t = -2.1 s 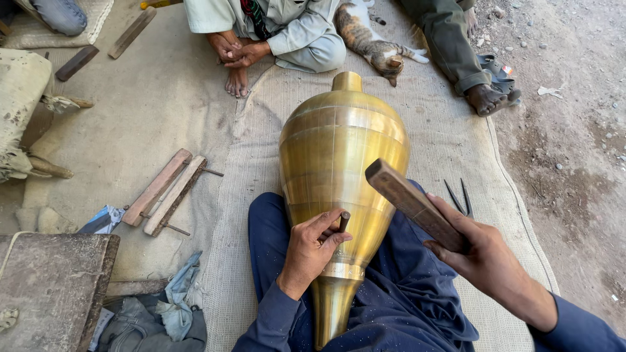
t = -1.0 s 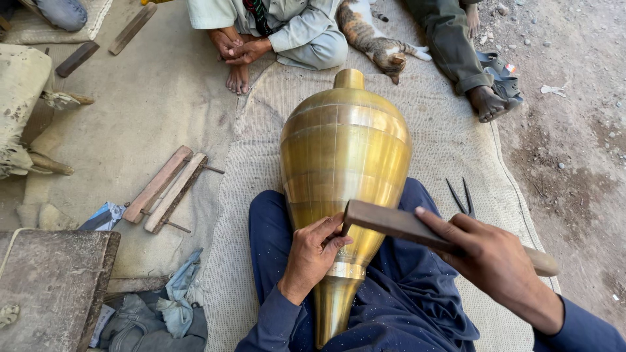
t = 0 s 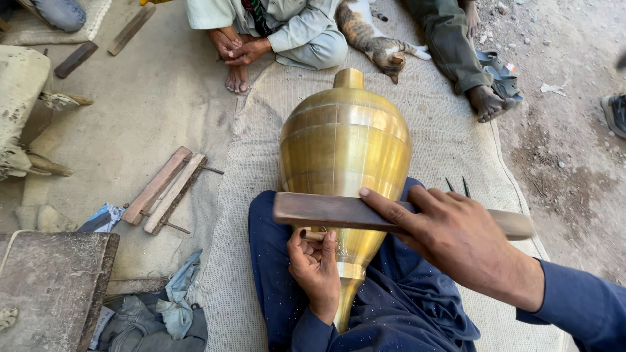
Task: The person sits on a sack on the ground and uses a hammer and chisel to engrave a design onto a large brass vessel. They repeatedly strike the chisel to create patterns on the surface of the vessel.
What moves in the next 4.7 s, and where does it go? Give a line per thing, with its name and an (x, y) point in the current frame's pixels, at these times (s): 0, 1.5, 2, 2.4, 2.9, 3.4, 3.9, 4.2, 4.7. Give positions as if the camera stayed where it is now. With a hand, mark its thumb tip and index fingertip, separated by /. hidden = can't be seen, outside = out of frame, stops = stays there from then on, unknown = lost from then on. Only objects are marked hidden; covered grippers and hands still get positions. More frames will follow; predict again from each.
long dark wooden mallet stick: (401, 217) (408, 212) (466, 222) (450, 238) (446, 250) (435, 219) (440, 239) (435, 229) (440, 226)
small metal chisel: (316, 236) (321, 226) (336, 223) (351, 220) (359, 221) (338, 218) (318, 239) (317, 242) (340, 223)
left hand: (332, 236)/(311, 223) (336, 229)/(315, 213) (347, 223)/(338, 213) (357, 231)/(359, 203) (361, 231)/(370, 207) (348, 225)/(338, 200) (333, 234)/(320, 230) (336, 232)/(326, 229) (351, 230)/(344, 205)
right hand: (411, 233)/(364, 191) (419, 235)/(385, 181) (442, 232)/(397, 193) (436, 250)/(438, 203) (432, 268)/(440, 226) (440, 246)/(415, 192) (421, 249)/(361, 209) (418, 246)/(368, 200) (436, 252)/(417, 195)

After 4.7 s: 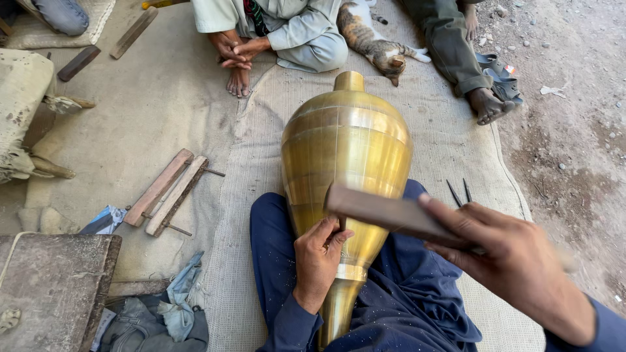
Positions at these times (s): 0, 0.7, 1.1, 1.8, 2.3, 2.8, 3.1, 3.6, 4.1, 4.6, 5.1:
long dark wooden mallet stick: (440, 227) (459, 267) (464, 281) hidden hidden (469, 289) (477, 273) (439, 266) (465, 255) (445, 252) (447, 239)
small metal chisel: (341, 225) (271, 225) (278, 221) (278, 220) (280, 222) (278, 222) (312, 205) (365, 214) (368, 215) (364, 212) (358, 209)
left hand: (352, 232)/(344, 206) (279, 220)/(266, 209) (286, 217)/(273, 207) (284, 213)/(269, 205) (287, 217)/(269, 208) (289, 221)/(279, 213) (322, 213)/(315, 200) (365, 226)/(382, 199) (365, 228)/(384, 205) (363, 227)/(376, 197) (360, 223)/(366, 194)
right hand: (437, 253)/(418, 196) (438, 256)/(459, 246) (437, 224)/(443, 204) (424, 95)/(377, 108) (416, 159)/(401, 151) (441, 287)/(477, 265) (456, 260)/(468, 259) (427, 278)/(445, 239) (432, 270)/(465, 230) (430, 270)/(450, 226) (437, 255)/(451, 211)

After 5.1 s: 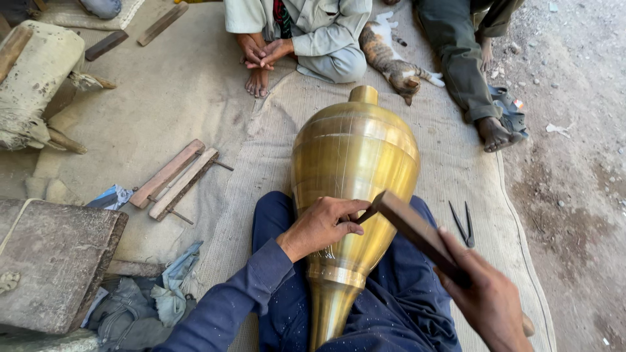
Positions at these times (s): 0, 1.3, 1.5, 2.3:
small metal chisel: (362, 217) (348, 223) stops
left hand: (362, 231)/(371, 204) (355, 232)/(352, 204) (355, 232)/(352, 202) (356, 239)/(353, 212)
right hand: (434, 272)/(451, 230) (436, 267)/(428, 218) (432, 265)/(423, 216) (431, 278)/(419, 228)

